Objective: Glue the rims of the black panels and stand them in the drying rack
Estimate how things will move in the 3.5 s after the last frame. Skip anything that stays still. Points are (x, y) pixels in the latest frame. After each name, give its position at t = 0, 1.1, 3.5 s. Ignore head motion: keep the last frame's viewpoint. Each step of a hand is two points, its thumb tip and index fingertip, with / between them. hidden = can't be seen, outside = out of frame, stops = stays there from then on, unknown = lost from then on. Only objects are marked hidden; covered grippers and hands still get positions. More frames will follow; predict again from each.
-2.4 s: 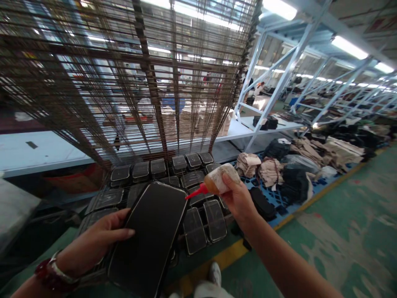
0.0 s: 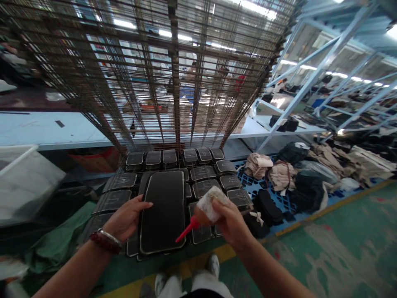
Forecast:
glue bottle with red nozzle: (208, 208) (227, 204) hidden
black rounded panel: (163, 211) (184, 204) (234, 178)
left hand: (158, 206)/(159, 197) (178, 196)/(178, 190) (237, 179)/(236, 181)
right hand: (215, 197)/(215, 193) (233, 198)/(232, 197) unknown

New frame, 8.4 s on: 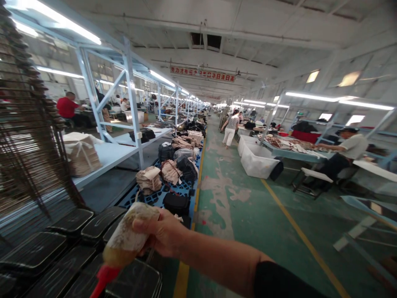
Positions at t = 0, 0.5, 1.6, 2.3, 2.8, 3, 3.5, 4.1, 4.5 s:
glue bottle with red nozzle: (128, 238) (86, 259) (44, 294) outside (84, 294) (92, 275) (84, 297) outside outside
right hand: (132, 229)/(130, 223) (90, 241)/(96, 238) (39, 281)/(51, 269) (62, 292)/(74, 281) (82, 278)/(94, 268) (90, 261)/(101, 254) (82, 283)/(96, 272) outside outside

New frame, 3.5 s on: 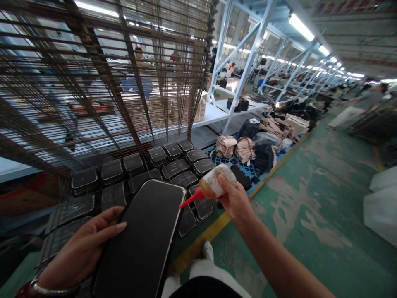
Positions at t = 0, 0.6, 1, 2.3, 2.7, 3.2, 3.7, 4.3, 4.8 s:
glue bottle with red nozzle: (215, 183) (204, 203) (198, 218) (204, 200) (195, 217) (209, 192) (187, 219) (170, 223) (172, 226)
black rounded panel: (143, 240) (137, 245) (134, 239) (145, 220) (142, 219) (143, 221) (139, 207) (137, 218) (134, 230)
left hand: (136, 223)/(128, 210) (134, 222)/(126, 209) (124, 220)/(121, 209) (125, 232)/(126, 219) (122, 231)/(122, 219) (122, 233)/(123, 218) (135, 226)/(131, 215) unknown
right hand: (220, 176)/(219, 176) (209, 196)/(209, 193) (203, 212)/(203, 201) (209, 196)/(211, 189) (200, 213)/(201, 200) (213, 190)/(217, 179) (192, 209)/(187, 210) (178, 211)/(172, 209) (173, 212)/(165, 212)

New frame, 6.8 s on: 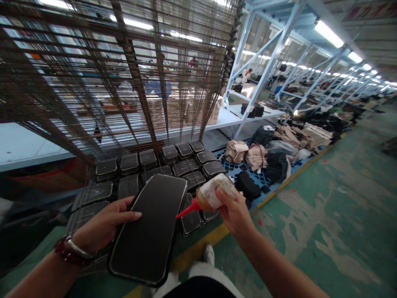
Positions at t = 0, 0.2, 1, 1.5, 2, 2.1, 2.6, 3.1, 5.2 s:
glue bottle with red nozzle: (213, 195) (211, 200) (210, 210) (200, 177) (205, 189) (213, 177) (229, 181) (267, 196) hidden
black rounded panel: (150, 228) (148, 229) (144, 217) (168, 217) (172, 210) (177, 211) (202, 199) (219, 188) (235, 169)
left hand: (147, 214)/(154, 203) (148, 213)/(153, 203) (138, 208)/(141, 202) (159, 213)/(161, 203) (162, 208)/(163, 198) (167, 207)/(168, 198) (193, 198)/(193, 191) (206, 194)/(205, 188) (229, 178)/(228, 180)
right hand: (219, 189)/(219, 184) (216, 197)/(217, 188) (214, 209)/(215, 195) (204, 172)/(206, 169) (208, 185)/(210, 178) (215, 176)/(219, 169) (234, 179)/(237, 176) (269, 192)/(268, 194) unknown

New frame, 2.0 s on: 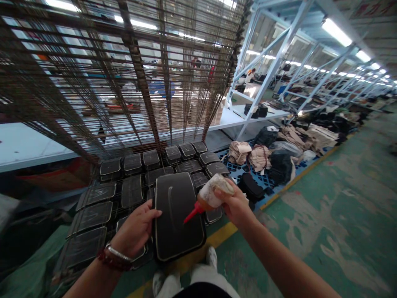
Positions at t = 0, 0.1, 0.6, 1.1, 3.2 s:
glue bottle with red nozzle: (212, 194) (220, 180) (236, 184) (274, 200) hidden
black rounded panel: (178, 215) (183, 216) (208, 204) (224, 191) (240, 171)
left hand: (168, 213)/(169, 202) (173, 212)/(174, 202) (199, 202)/(199, 194) (210, 196)/(209, 190) (233, 180)/(232, 182)
right hand: (215, 190)/(217, 181) (223, 180)/(226, 173) (241, 183)/(243, 179) (276, 196)/(275, 198) unknown

